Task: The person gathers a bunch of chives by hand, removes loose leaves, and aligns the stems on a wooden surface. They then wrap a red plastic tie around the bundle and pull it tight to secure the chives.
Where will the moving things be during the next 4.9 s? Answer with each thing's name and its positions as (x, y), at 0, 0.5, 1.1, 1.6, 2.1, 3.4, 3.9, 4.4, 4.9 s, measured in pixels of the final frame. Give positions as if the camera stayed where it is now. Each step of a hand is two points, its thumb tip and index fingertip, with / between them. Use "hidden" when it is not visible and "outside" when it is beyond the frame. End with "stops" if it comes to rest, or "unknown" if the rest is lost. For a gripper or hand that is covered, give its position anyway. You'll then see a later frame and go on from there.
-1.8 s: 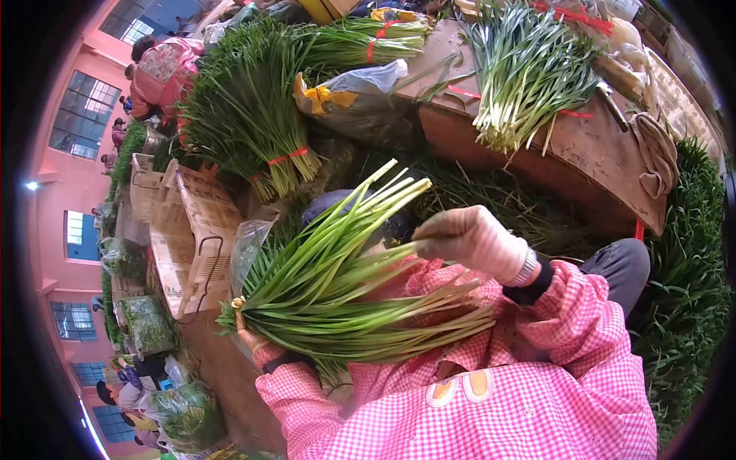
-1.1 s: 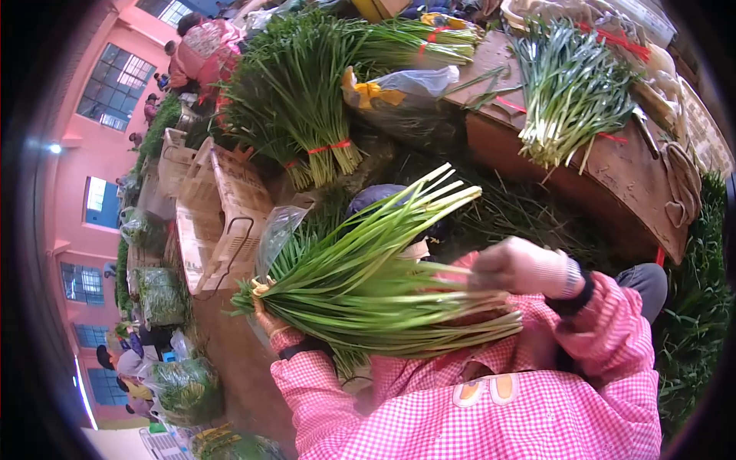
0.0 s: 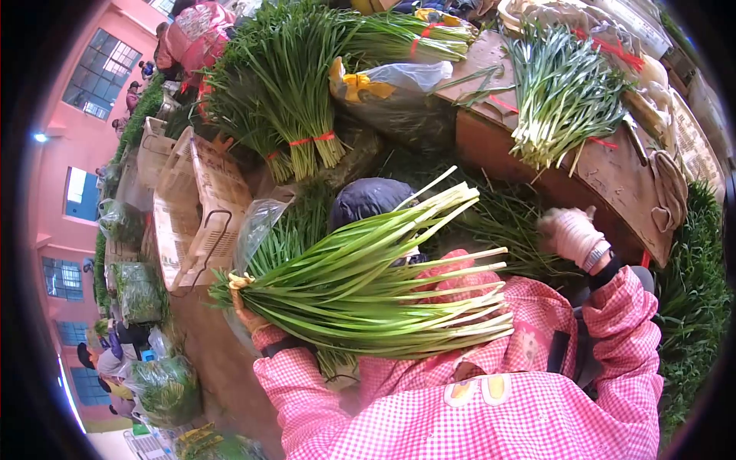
bunch of green chives: (351, 282) (331, 279) (343, 286) (327, 284) (335, 280) (343, 309) (333, 311) (337, 311) (340, 304)
left hand: (235, 286)/(241, 277) (221, 294)/(224, 280) (216, 303)/(225, 297) (205, 293)/(215, 289) (195, 293)/(196, 287) (213, 308)/(199, 307) (196, 314)/(193, 303) (192, 313)/(194, 303) (201, 305)/(205, 296)
right hand: (539, 228)/(535, 217) (418, 218)/(405, 181) (520, 220)/(513, 217) (442, 238)/(438, 220) (463, 239)/(455, 213) (495, 286)/(492, 272) (436, 259)/(428, 243) (452, 292)/(443, 275) (486, 211)/(486, 203)

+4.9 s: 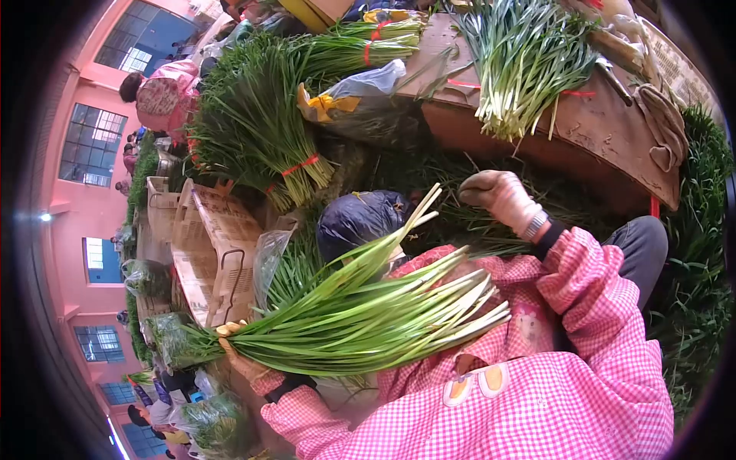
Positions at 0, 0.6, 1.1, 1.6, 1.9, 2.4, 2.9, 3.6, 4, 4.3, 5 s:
left hand: (222, 339)/(224, 331) (226, 339)/(225, 325) (226, 338)/(224, 323) (226, 335)/(223, 321) (226, 335)/(223, 320) (226, 333)/(224, 319) (226, 334)/(225, 319) (237, 334)/(237, 320) (236, 335)/(234, 322) (236, 335)/(236, 322) (241, 334)/(244, 323)
right hand: (460, 200)/(459, 192) (447, 235)/(445, 226) (367, 260)/(361, 253) (351, 279)/(347, 270) (350, 272)/(350, 264) (299, 281)/(304, 283) (357, 272)/(360, 261) (497, 236)/(505, 228) (430, 289)/(424, 275) (407, 296)/(402, 287) (449, 256)/(444, 247)

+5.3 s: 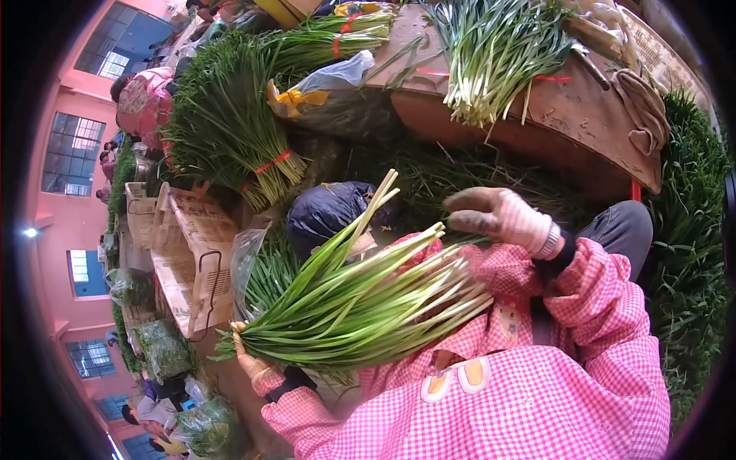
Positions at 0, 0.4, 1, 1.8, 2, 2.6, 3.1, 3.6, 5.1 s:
bunch of green chives: (345, 301) (342, 299) (347, 291) (343, 295) (344, 296) (352, 291) (341, 287) (352, 280) (357, 279)
left hand: (232, 333)/(235, 323) (232, 330)/(239, 326) (244, 330)/(251, 326) (248, 336)/(252, 327) (248, 338)/(251, 330) (250, 338)/(253, 328) (267, 334)/(273, 326) (278, 336)/(282, 326) (280, 330)/(291, 320)
right hand: (454, 222)/(450, 212) (395, 224)/(392, 216) (418, 225)/(414, 222) (427, 288)/(421, 276) (419, 296)/(418, 284) (451, 299)/(447, 288) (414, 270)/(410, 257) (488, 261)/(491, 251) (464, 203)/(448, 198)

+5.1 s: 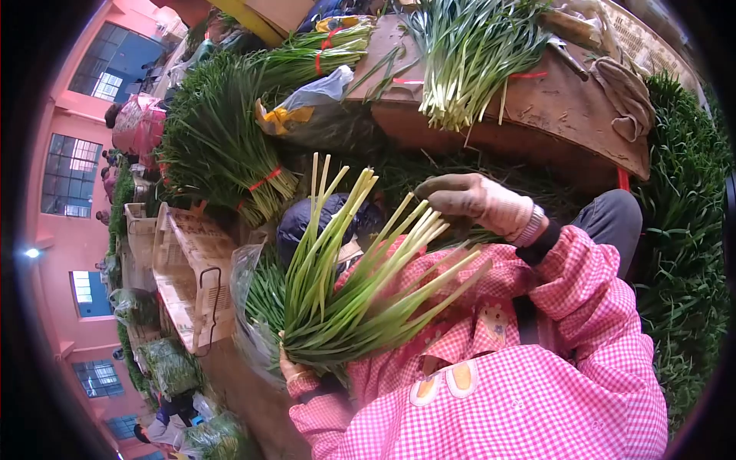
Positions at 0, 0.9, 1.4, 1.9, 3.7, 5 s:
bunch of green chives: (351, 287) (302, 309) (284, 364) (302, 381) (313, 380) (301, 377)
left hand: (279, 340)/(289, 330) (185, 329)/(194, 329) (168, 396)/(182, 403) (176, 435)/(189, 440) (179, 436)/(190, 446) (159, 410)/(172, 425)
right hand: (435, 207)/(423, 203) (366, 251)/(363, 228) (446, 308)/(434, 294) (407, 299)/(382, 283) (475, 210)/(465, 196) (407, 336)/(395, 328)

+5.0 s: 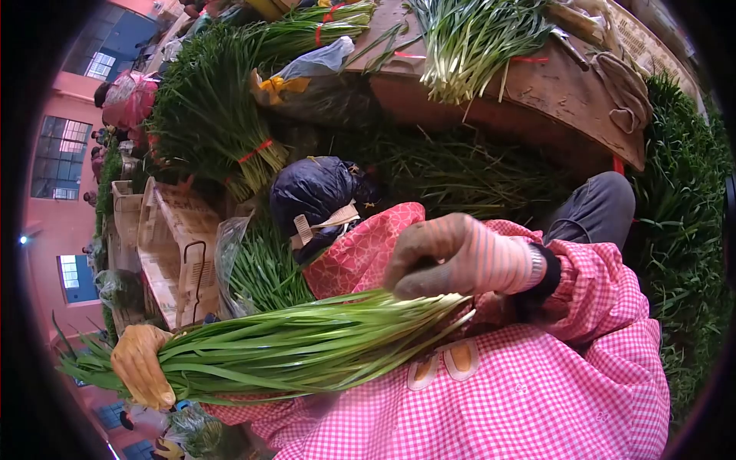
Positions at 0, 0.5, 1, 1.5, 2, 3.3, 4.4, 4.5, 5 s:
bunch of green chives: (287, 351) (246, 323) (226, 308) (229, 304) (193, 302) (191, 288) (187, 319) (213, 296) (296, 204)
left hand: (135, 387)/(149, 404) (114, 336)/(124, 339) (131, 296)/(134, 298) (125, 298)/(126, 294) (125, 283)/(130, 279) (127, 259)/(133, 240) unknown
right hand: (410, 297)/(396, 288) (402, 255)/(385, 215) (404, 338)/(369, 258) (294, 327)/(266, 301) (184, 306)/(185, 294) (199, 292)/(195, 285) (329, 242)/(303, 300) (383, 223)/(324, 285) (493, 343)/(419, 303)

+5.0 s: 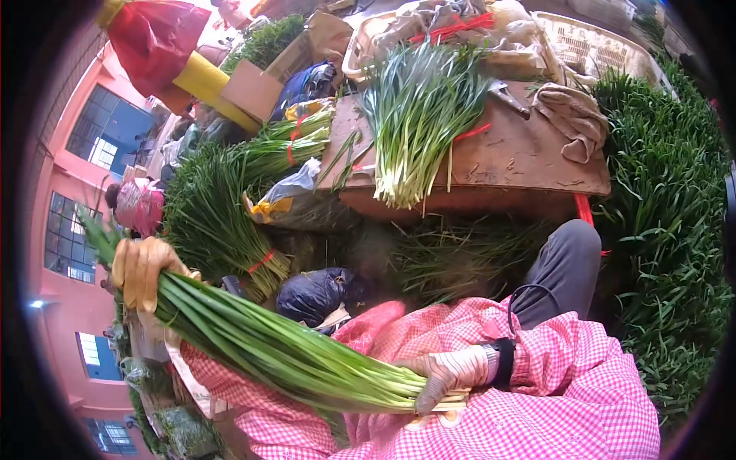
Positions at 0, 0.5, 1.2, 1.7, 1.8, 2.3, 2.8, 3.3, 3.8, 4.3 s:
bunch of green chives: (276, 345) (347, 134) (415, 115) (415, 124) (411, 125) (409, 123) (413, 125) (411, 132) (398, 124) (386, 116)
single chive stalk: hidden hidden hidden (406, 239) (417, 236) (455, 202) hidden hidden hidden hidden
left hand: (116, 265)/(128, 287) (256, 16)/(274, 23) (408, 142)/(421, 158) (408, 145)/(421, 154) (407, 146)/(420, 154) (400, 144)/(422, 155) (406, 141)/(424, 143) (409, 156)/(422, 157) (392, 148)/(407, 150) (377, 135)/(394, 142)
right hand: (422, 415)/(377, 390) (444, 292)/(416, 269) (396, 159)/(396, 163) (396, 275)/(392, 270) (418, 305)/(415, 306) (464, 203)/(458, 191) (434, 146)/(432, 133) (438, 169)/(434, 166) (458, 286)/(461, 277) (412, 182)/(420, 190)

